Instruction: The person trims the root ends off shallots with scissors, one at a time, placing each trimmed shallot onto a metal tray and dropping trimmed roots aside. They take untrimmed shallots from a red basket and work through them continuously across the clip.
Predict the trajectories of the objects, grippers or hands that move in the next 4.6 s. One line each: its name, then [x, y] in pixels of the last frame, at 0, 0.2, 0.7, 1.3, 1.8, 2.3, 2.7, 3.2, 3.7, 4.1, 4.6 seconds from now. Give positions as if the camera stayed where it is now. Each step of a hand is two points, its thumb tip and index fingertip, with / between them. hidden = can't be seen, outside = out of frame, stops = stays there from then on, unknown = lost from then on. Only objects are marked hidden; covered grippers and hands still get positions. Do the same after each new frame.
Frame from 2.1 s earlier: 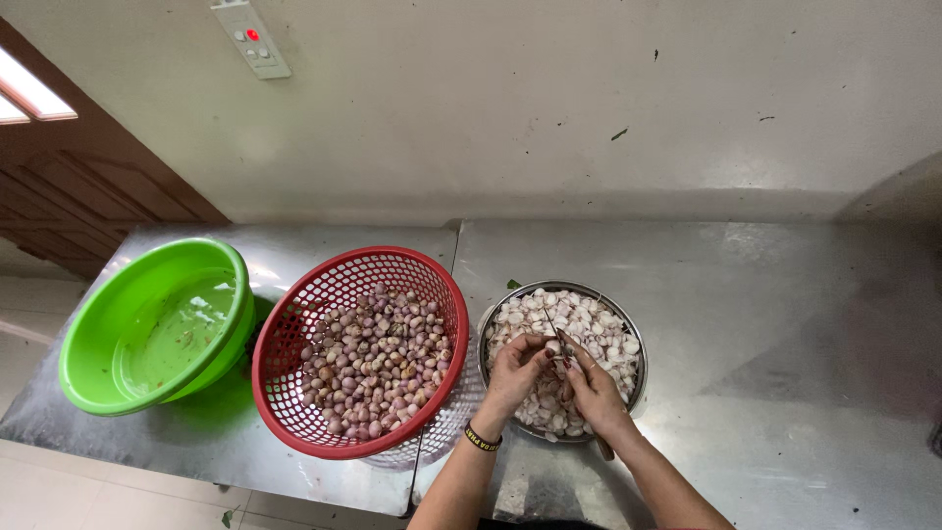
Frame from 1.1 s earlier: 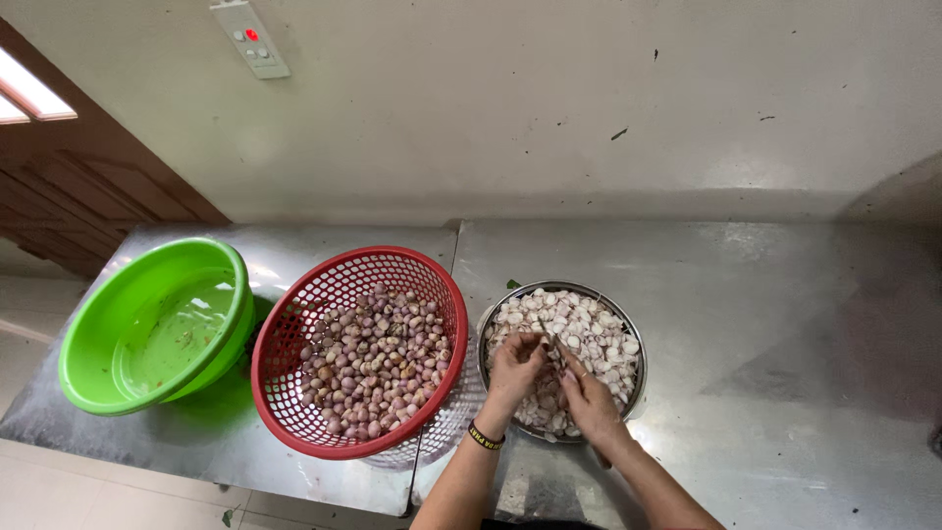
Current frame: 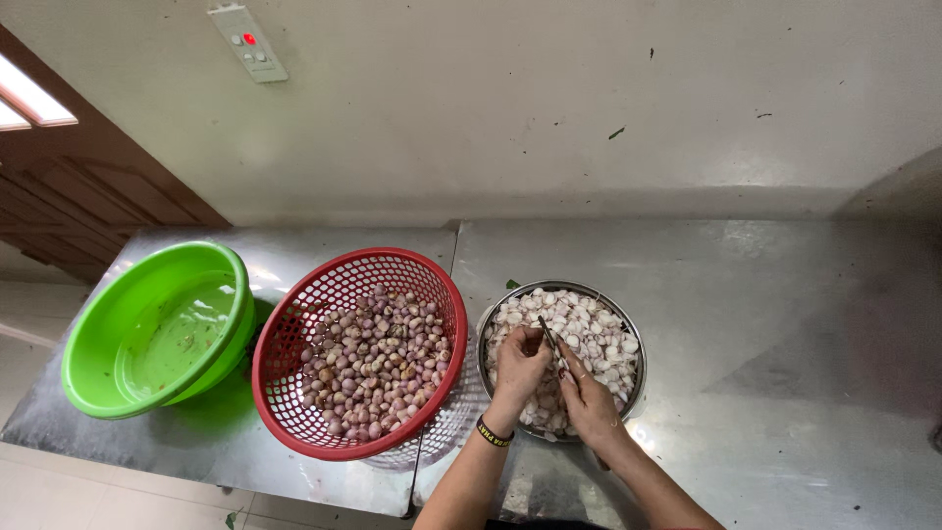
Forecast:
right hand: [563, 378]/[562, 342] [568, 349]/[564, 321] [566, 356]/[562, 326] [561, 379]/[559, 343] [562, 346]/[560, 321] [562, 374]/[554, 358] [563, 373]/[555, 364] [565, 362]/[555, 348] [567, 372]/[558, 378] [563, 367]/[554, 338] [568, 369]/[558, 345]

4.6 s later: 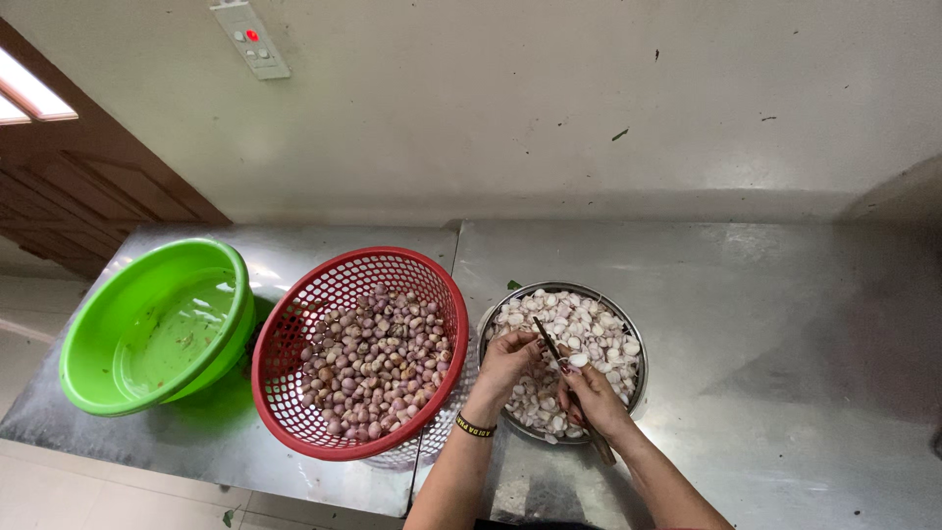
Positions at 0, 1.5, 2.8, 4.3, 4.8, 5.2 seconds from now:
small knife with wooden handle: [565, 371] [567, 366] [593, 357] [579, 371] [573, 370] [570, 361]
left hand: [544, 336]/[548, 330] [546, 330]/[550, 332] [572, 340]/[569, 333] [549, 327]/[556, 318] [547, 331]/[554, 332] [547, 335]/[555, 340]
right hand: [568, 371]/[558, 347] [571, 360]/[563, 392] [595, 341]/[583, 353] [583, 367]/[570, 341] [573, 377]/[569, 342] [569, 366]/[569, 336]

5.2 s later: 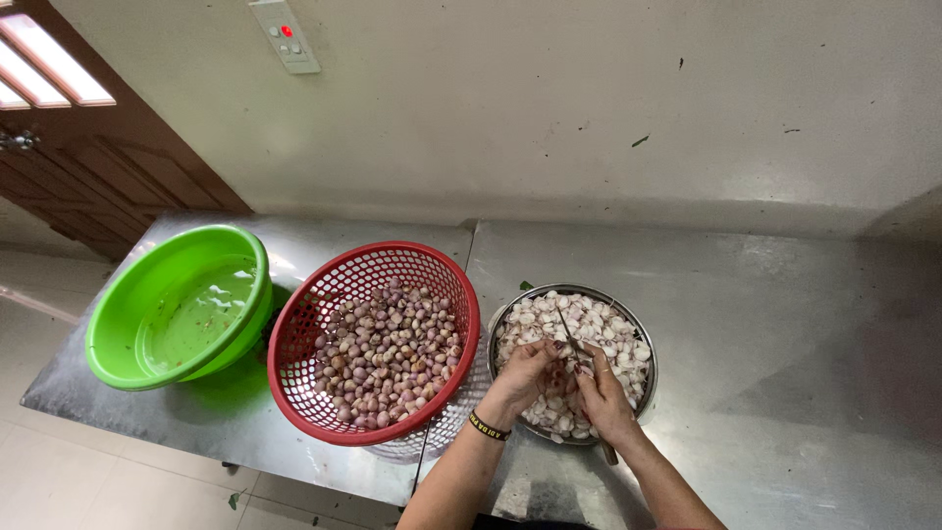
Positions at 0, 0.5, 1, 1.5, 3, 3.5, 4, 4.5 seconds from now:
left hand: [558, 339]/[566, 344] [551, 333]/[561, 332] [557, 334]/[566, 334] [563, 338]/[570, 336] [564, 324]/[569, 327] [562, 320]/[564, 324] [565, 332]/[571, 331] [570, 337]/[573, 334]

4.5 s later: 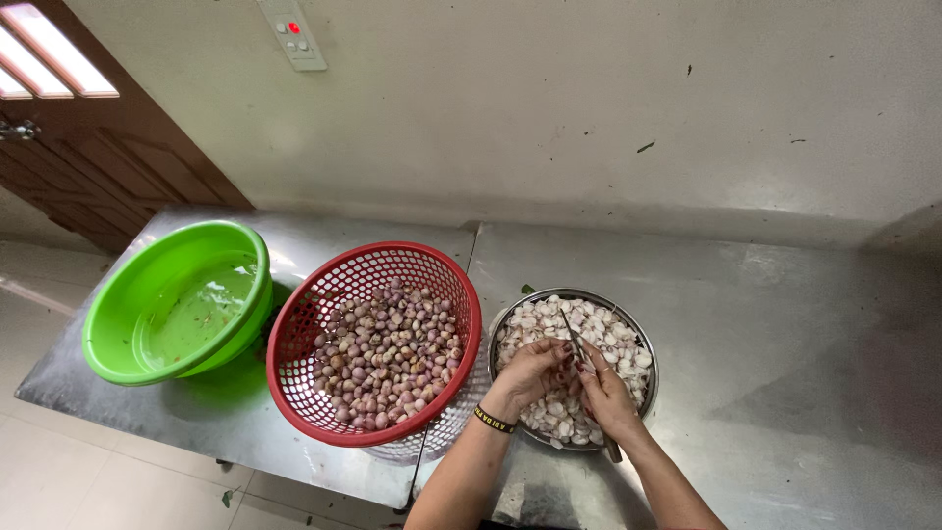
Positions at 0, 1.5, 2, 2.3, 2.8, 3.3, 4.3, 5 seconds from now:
small purple shallot: hidden hidden hidden hidden hidden [441, 290] [571, 347] [568, 348]
left hand: [571, 342]/[574, 339] [574, 339]/[573, 347] [576, 332]/[576, 338] [591, 338]/[592, 341] [444, 292]/[439, 289] [456, 282]/[449, 285] [572, 346]/[578, 340] [570, 344]/[575, 339]
right hand: [578, 369]/[579, 333] [579, 361]/[573, 345] [594, 364]/[584, 341] [598, 355]/[597, 335] [594, 355]/[584, 348] [597, 363]/[599, 335] [587, 380]/[593, 347] [588, 379]/[589, 343]

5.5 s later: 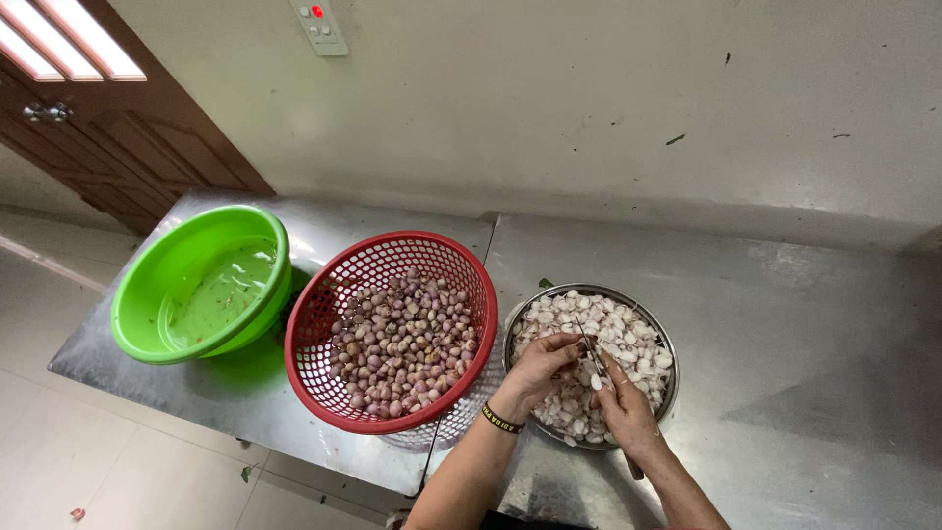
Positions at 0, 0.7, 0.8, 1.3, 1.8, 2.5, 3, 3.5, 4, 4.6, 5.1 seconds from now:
small knife with wooden handle: [603, 378] [605, 376] [607, 379] [605, 376] [605, 369] [602, 375] [601, 367] [605, 373] [604, 373] [611, 367] [630, 364]
small purple shallot: [580, 344] [580, 340] [581, 342] [584, 341] [588, 344] [578, 338] [583, 343] [578, 338] [573, 337] [591, 337] [604, 331]
left hand: [583, 344]/[591, 336] [583, 336]/[588, 331] [584, 337]/[589, 331] [587, 338]/[592, 331] [587, 343]/[591, 335] [582, 334]/[587, 328] [586, 339]/[589, 338] [583, 333]/[588, 330] [581, 329]/[585, 328] [594, 332]/[595, 339] [609, 322]/[613, 330]
right hand: [603, 390]/[604, 352] [602, 378]/[599, 345] [603, 384]/[601, 349] [602, 380]/[603, 345] [601, 372]/[603, 340] [600, 385]/[602, 348] [598, 371]/[600, 332] [605, 378]/[602, 344] [606, 375]/[602, 345] [612, 369]/[611, 338] [632, 361]/[626, 333]

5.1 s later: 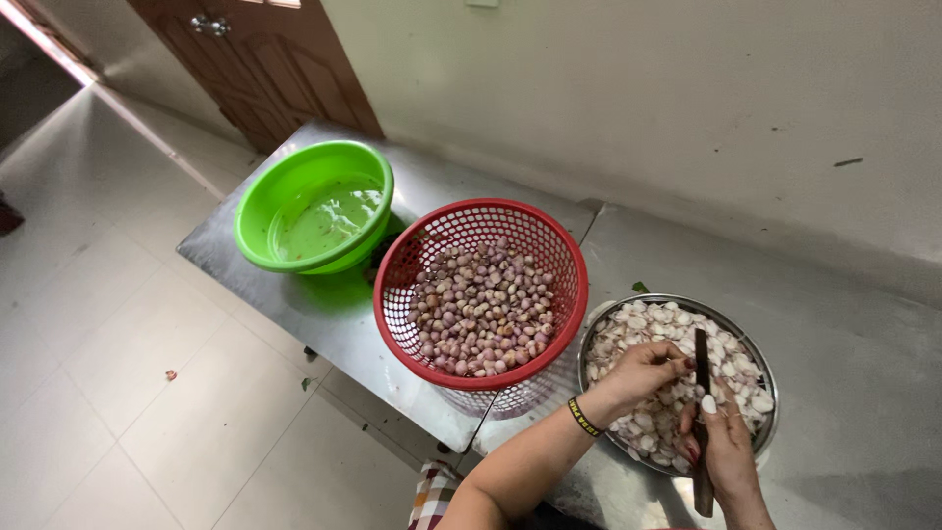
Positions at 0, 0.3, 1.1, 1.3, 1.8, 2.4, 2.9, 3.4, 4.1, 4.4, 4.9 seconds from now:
small knife with wooden handle: [704, 405] [703, 405] [697, 407] [698, 401] [677, 409] [674, 408] [674, 406] [674, 410] [678, 414] [678, 407] [678, 404]
small purple shallot: hidden hidden [500, 283] [549, 288] [655, 358] [660, 377] [665, 376] [661, 377] [664, 372] stops
left hand: [696, 356]/[698, 366] [690, 377]/[676, 374] [510, 291]/[507, 290] [566, 289]/[563, 276] [664, 361]/[678, 356] [663, 378]/[670, 376] [665, 378]/[676, 374] [664, 379]/[669, 378] [670, 376]/[674, 373] [670, 365]/[673, 369] [677, 366]/[679, 373]
right hand: [708, 402]/[708, 371] [707, 401]/[702, 382] [692, 395]/[677, 385] [701, 403]/[710, 375] [671, 416]/[685, 375] [670, 412]/[679, 376] [674, 410]/[681, 376] [668, 414]/[679, 378] [676, 417]/[682, 382] [680, 405]/[680, 376] [677, 401]/[679, 370]

